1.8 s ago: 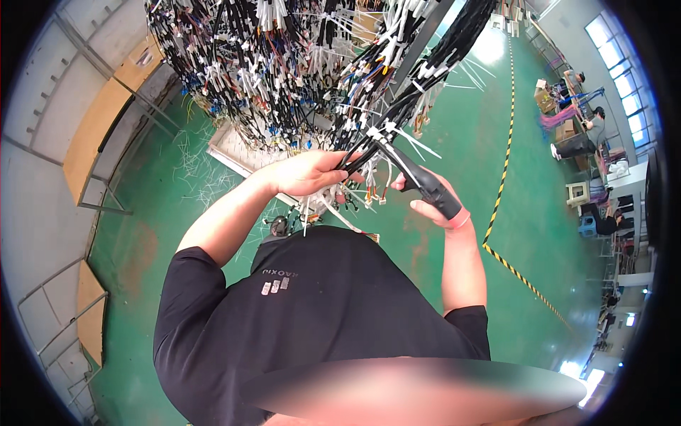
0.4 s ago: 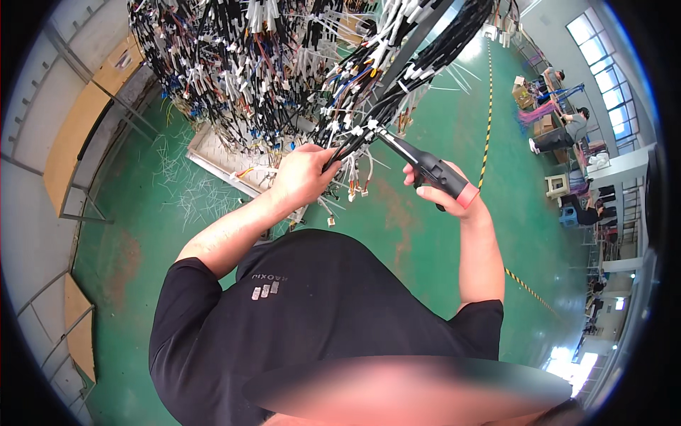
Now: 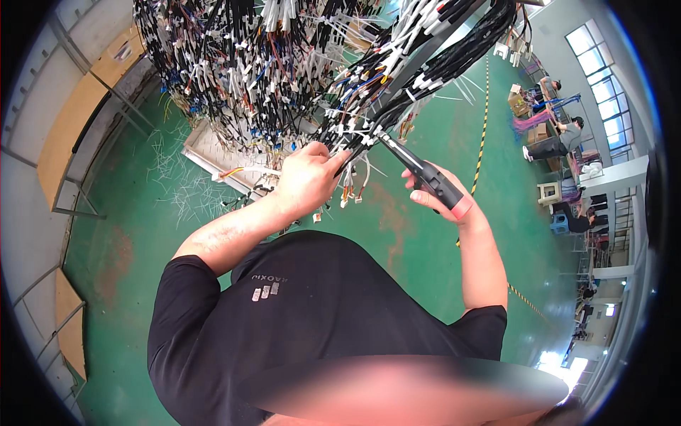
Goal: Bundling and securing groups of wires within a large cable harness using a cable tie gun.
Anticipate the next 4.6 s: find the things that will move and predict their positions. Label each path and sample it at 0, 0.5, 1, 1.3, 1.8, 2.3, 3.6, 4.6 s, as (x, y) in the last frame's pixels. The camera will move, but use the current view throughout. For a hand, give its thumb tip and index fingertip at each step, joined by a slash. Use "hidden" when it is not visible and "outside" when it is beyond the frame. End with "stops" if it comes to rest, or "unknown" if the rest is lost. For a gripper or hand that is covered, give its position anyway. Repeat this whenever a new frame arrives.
black cable tie gun with red cap: (432, 180) (419, 196) (390, 184) (389, 187) (400, 186) (388, 181) (383, 202) (377, 219)
black wire harness with white ties: (349, 152) (338, 142) (346, 139) (343, 139) (348, 141) (350, 140) (341, 171) (328, 170)
left hand: (339, 170)/(344, 153) (330, 148)/(337, 159) (324, 138)/(338, 153) (322, 138)/(336, 154) (326, 144)/(340, 157) (327, 144)/(341, 157) (315, 198)/(346, 172) (315, 199)/(315, 200)
right hand: (409, 194)/(410, 180) (396, 205)/(393, 179) (373, 186)/(374, 160) (399, 184)/(404, 167) (404, 177)/(416, 163) (363, 188)/(362, 161) (383, 195)/(386, 180) (369, 226)/(364, 208)

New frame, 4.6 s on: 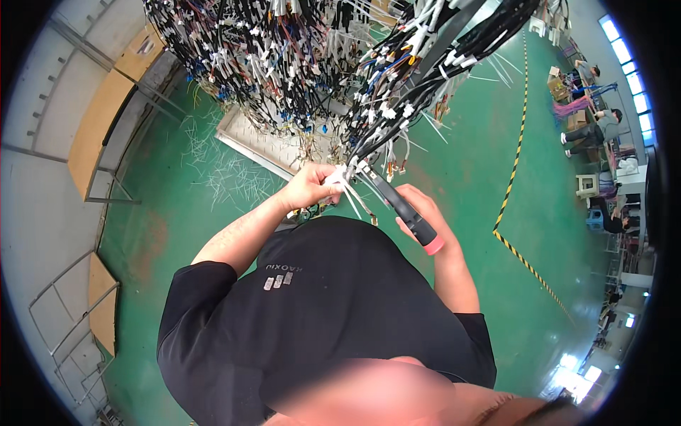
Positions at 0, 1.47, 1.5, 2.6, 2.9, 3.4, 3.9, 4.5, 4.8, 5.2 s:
black cable tie gun with red cap: (406, 212) (396, 229) (394, 233) (430, 218) (378, 222) (396, 236) (426, 224) (397, 230) (397, 233) (386, 235)
left hand: (343, 187)/(343, 189) (333, 190)/(329, 181) (333, 190)/(329, 181) (333, 179)/(323, 171) (349, 207)/(340, 178) (348, 193)/(339, 176) (317, 173)/(319, 167) (314, 173)/(318, 165) (314, 174)/(318, 167) (330, 181)/(321, 166)
right hand: (398, 219)/(393, 199) (369, 232)/(377, 222) (371, 231)/(381, 224) (414, 227)/(407, 199) (398, 217)/(395, 200) (388, 232)/(395, 209) (403, 247)/(390, 213) (379, 235)/(395, 233) (371, 242)/(381, 220) (376, 232)/(388, 214)

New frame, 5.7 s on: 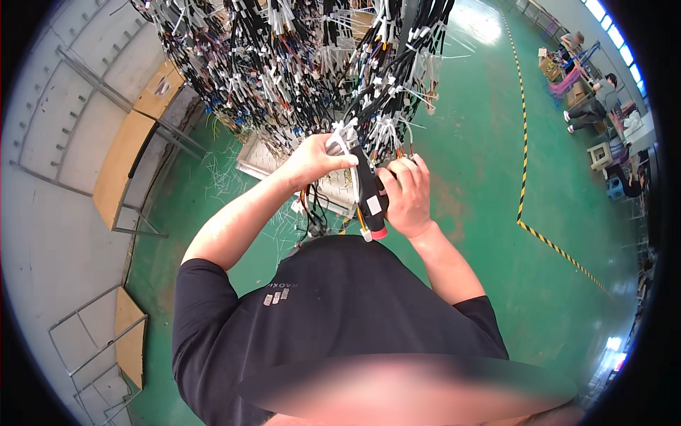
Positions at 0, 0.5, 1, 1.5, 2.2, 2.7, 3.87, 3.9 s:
black cable tie gun with red cap: (368, 194) (411, 173) (384, 179) (384, 185) (434, 167) (427, 152) (439, 152) (442, 153)
black wire harness with white ties: (345, 130) (332, 118) (335, 117) (331, 114) (353, 141) (396, 166) hidden hidden
left hand: (356, 163)/(348, 153) (318, 113)/(315, 145) (321, 111)/(318, 146) (320, 112)/(313, 144) (344, 178)/(347, 156) (369, 178)/(389, 164) (394, 133)/(391, 128) (395, 132)/(390, 129)
right hand: (384, 186)/(383, 171) (387, 182)/(385, 155) (363, 191)/(358, 164) (381, 185)/(382, 167) (406, 180)/(410, 155) (417, 180)/(409, 159) (439, 177)/(415, 154) (443, 176)/(418, 153)

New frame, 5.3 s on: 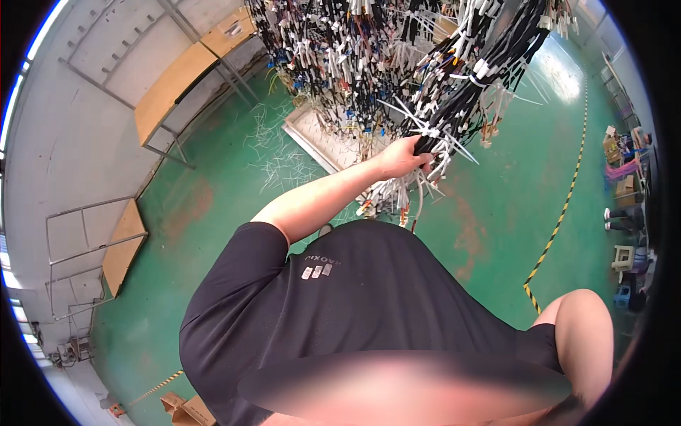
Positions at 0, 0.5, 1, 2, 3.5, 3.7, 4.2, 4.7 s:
black cable tie gun with red cap: hidden hidden hidden (470, 192) (424, 211) (426, 215) (455, 186) (455, 182)
thick black wire harness with white ties: (434, 133) (432, 130) (425, 133) (408, 130) (403, 127) (403, 126) (387, 121) (378, 125)
left hand: (430, 157)/(430, 156) (426, 158)/(423, 159) (423, 161)/(423, 161) (410, 161)/(407, 158) (410, 158)/(411, 152) (410, 159)/(405, 151) (368, 151)/(359, 159) (353, 156)/(344, 168)

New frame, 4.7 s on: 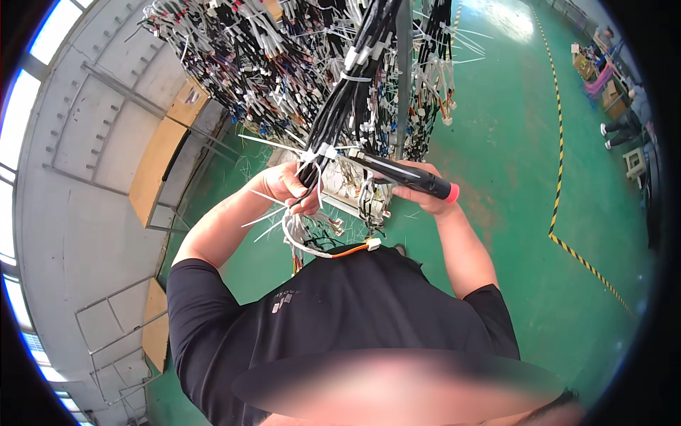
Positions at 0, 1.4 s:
black cable tie gun with red cap: (413, 178) (414, 194)
left hand: (301, 193)/(301, 205) (323, 192)/(322, 202)
right hand: (395, 193)/(384, 168) (411, 182)/(402, 167)

